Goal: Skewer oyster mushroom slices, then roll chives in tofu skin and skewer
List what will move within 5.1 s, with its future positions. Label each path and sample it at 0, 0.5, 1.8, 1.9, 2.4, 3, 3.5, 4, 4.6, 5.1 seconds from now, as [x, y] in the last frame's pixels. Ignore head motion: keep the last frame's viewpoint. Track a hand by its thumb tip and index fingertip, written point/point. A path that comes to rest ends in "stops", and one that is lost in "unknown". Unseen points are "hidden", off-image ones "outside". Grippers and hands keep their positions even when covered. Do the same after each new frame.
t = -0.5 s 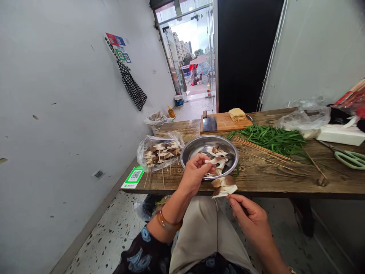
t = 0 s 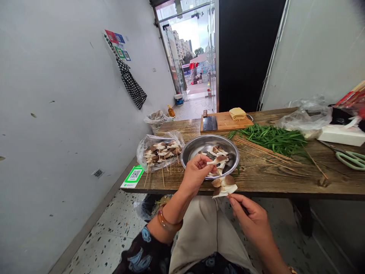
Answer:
bamboo skewer with mushroom slices: [224, 186] [225, 186] [228, 181] [234, 177] [251, 159] [246, 154] [247, 155] [245, 155] [245, 152] [231, 154]
steel bowl: [210, 157] [210, 157] [210, 157] [210, 157] [210, 157] [210, 157] [218, 150] [215, 148] stops
oyster mushroom slice: [217, 161] [220, 164] [229, 170] [235, 168] [250, 152] [246, 148] [247, 149] [245, 150] [246, 146] [231, 148]
oyster mushroom slice: hidden hidden hidden hidden hidden hidden [230, 155] [224, 142] [212, 127] [212, 130]
left hand: [216, 165]/[212, 164] [220, 171]/[216, 168] [227, 172]/[225, 175] [219, 165]/[221, 165] [210, 172]/[212, 175] [223, 164]/[220, 165] [231, 159]/[228, 161] [226, 144]/[223, 142] [214, 129]/[211, 125] [210, 128]/[209, 131]
right hand: [231, 200]/[225, 198] [231, 199]/[225, 198] [234, 197]/[229, 192] [240, 192]/[236, 187] [252, 171]/[251, 168] [248, 164]/[245, 163] [248, 164]/[246, 164] [248, 165]/[245, 164] [246, 162]/[245, 161] [234, 163]/[232, 164]

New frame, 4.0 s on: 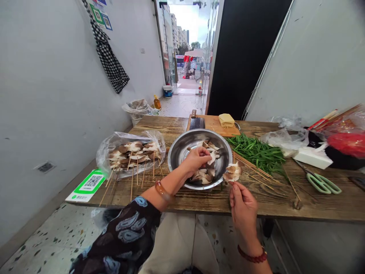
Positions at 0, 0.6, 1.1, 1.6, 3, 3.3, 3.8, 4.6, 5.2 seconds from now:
bamboo skewer with mushroom slices: [233, 174] [233, 171] [218, 172] [210, 169] [211, 166] [209, 166] [211, 165] [230, 165] [226, 170]
oyster mushroom slice: [233, 167] [235, 164] [219, 164] [211, 161] [212, 160] [210, 161] [212, 161] [230, 159] [225, 164]
oyster mushroom slice: [212, 156] [201, 138] [201, 142] [199, 144] [204, 151] [203, 151] [206, 151] [227, 154] [223, 158]
left hand: [214, 159]/[210, 156] [203, 141]/[200, 135] [199, 140]/[197, 141] [197, 139]/[199, 145] [202, 142]/[208, 152] [206, 147]/[206, 154] [208, 150]/[208, 156] [208, 173]/[216, 172] [207, 148]/[205, 147]
right hand: [235, 186]/[231, 183] [233, 184]/[232, 181] [220, 184]/[217, 183] [212, 181]/[211, 178] [213, 177]/[212, 175] [211, 177]/[209, 175] [214, 176]/[212, 173] [231, 178]/[229, 175] [226, 184]/[224, 181]

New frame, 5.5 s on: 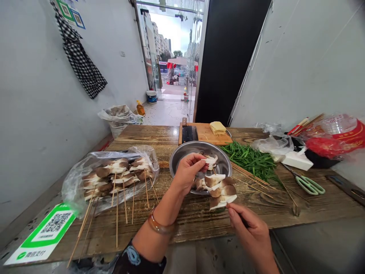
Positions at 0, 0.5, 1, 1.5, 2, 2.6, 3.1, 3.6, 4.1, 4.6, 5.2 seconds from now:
bamboo skewer with mushroom slices: [222, 193] [221, 189] [221, 190] [220, 190] [221, 185] [216, 183] [216, 183] [223, 178] [201, 197] [132, 228] [108, 202]
oyster mushroom slice: [210, 161] [210, 161] [210, 163] [212, 166] [215, 169] [210, 168] [212, 170] [220, 165] [194, 180] [121, 218] [99, 193]
left hand: [208, 161]/[206, 161] [209, 162]/[206, 163] [210, 164]/[209, 164] [211, 167]/[210, 170] [211, 162]/[216, 168] [212, 164]/[211, 173] [216, 167]/[208, 180] [210, 157]/[217, 161] [195, 200]/[195, 185] [48, 262]/[79, 227] [110, 165]/[118, 153]
right hand: [230, 211]/[224, 206] [228, 206]/[223, 202] [229, 208]/[224, 203] [228, 208]/[223, 205] [227, 202]/[222, 198] [222, 200]/[218, 196] [222, 199]/[218, 196] [230, 196]/[224, 192] [217, 246]/[209, 229] [150, 271]/[152, 255] [116, 232]/[126, 222]

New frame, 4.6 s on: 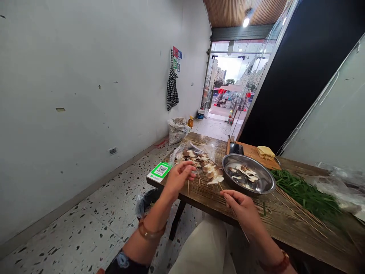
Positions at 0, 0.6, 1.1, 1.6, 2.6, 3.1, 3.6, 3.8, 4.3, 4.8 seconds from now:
bamboo skewer with mushroom slices: [213, 174] [202, 159] [203, 157] [210, 165] [286, 184] [278, 194] [271, 193] [271, 194] [272, 196] [269, 199]
oyster mushroom slice: [209, 167] [200, 154] [200, 152] [206, 158] [284, 174] [271, 182] [265, 182] [265, 182] [265, 185] [262, 188]
oyster mushroom slice: hidden hidden hidden hidden [244, 163] [259, 161] [271, 168] [271, 170] [272, 175] [273, 182]
left hand: [194, 165]/[194, 163] [195, 146]/[199, 141] [200, 136]/[201, 138] [204, 139]/[205, 140] [236, 169]/[238, 170] [263, 160]/[260, 162] [277, 167]/[268, 168] [276, 169]/[267, 170] [279, 176]/[268, 176] [277, 183]/[268, 182]
right hand: [223, 193]/[219, 194] [208, 171]/[206, 173] [211, 168]/[207, 171] [216, 180]/[211, 180] [294, 208]/[284, 204] [291, 219]/[281, 213] [284, 221]/[275, 213] [285, 223]/[275, 214] [289, 230]/[278, 220] [285, 232]/[274, 222]

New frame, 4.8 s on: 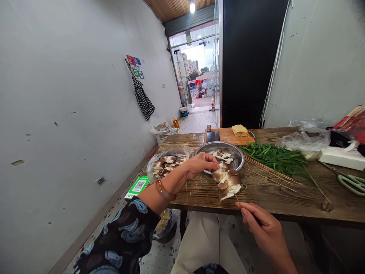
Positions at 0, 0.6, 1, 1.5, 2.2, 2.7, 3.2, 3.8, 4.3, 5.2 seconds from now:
bamboo skewer with mushroom slices: [228, 183] [230, 178] [226, 180] [227, 186] [221, 174] [186, 163] [178, 162] [178, 161] [180, 158] [180, 158]
steel bowl: [220, 158] [220, 158] [220, 158] [220, 158] [220, 158] [220, 158] [220, 158] [220, 158] [220, 158] [227, 163]
oyster mushroom slice: [221, 167] [224, 166] [218, 168] [219, 173] [213, 163] [172, 160] hidden hidden hidden hidden
left hand: [223, 168]/[218, 169] [211, 152]/[217, 160] [219, 164]/[218, 169] [223, 172]/[219, 177] [199, 158]/[200, 160] [171, 153]/[170, 144] [169, 144]/[170, 147] [170, 145]/[169, 150] [185, 167]/[187, 163] [211, 175]/[208, 170]
right hand: [242, 210]/[235, 203] [241, 207]/[234, 201] [234, 206]/[229, 199] [234, 206]/[229, 202] [227, 195]/[224, 190] [186, 172]/[188, 174] [172, 164]/[175, 166] [172, 166]/[172, 167] [209, 177]/[207, 178] [242, 177]/[246, 168]

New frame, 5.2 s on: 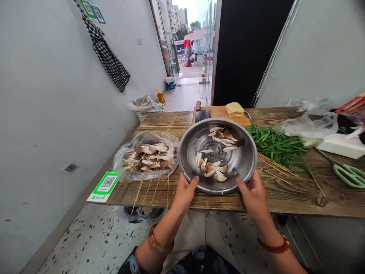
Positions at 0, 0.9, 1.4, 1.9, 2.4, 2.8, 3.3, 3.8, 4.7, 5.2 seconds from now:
steel bowl: [217, 156] [204, 152] [205, 153] stops
bare bamboo skewer: hidden hidden hidden [252, 166] [258, 189] [248, 190] [247, 192] [241, 201] [227, 227] [227, 233]
oyster mushroom slice: hidden hidden hidden hidden hidden hidden [216, 161] [219, 158] [205, 193] [208, 195]
right hand: [237, 178]/[242, 165] [235, 167]/[231, 160] [247, 163]/[246, 162] [257, 172]/[258, 175] [255, 181]/[253, 177] [247, 174]/[243, 173] [245, 174]/[240, 173] unknown

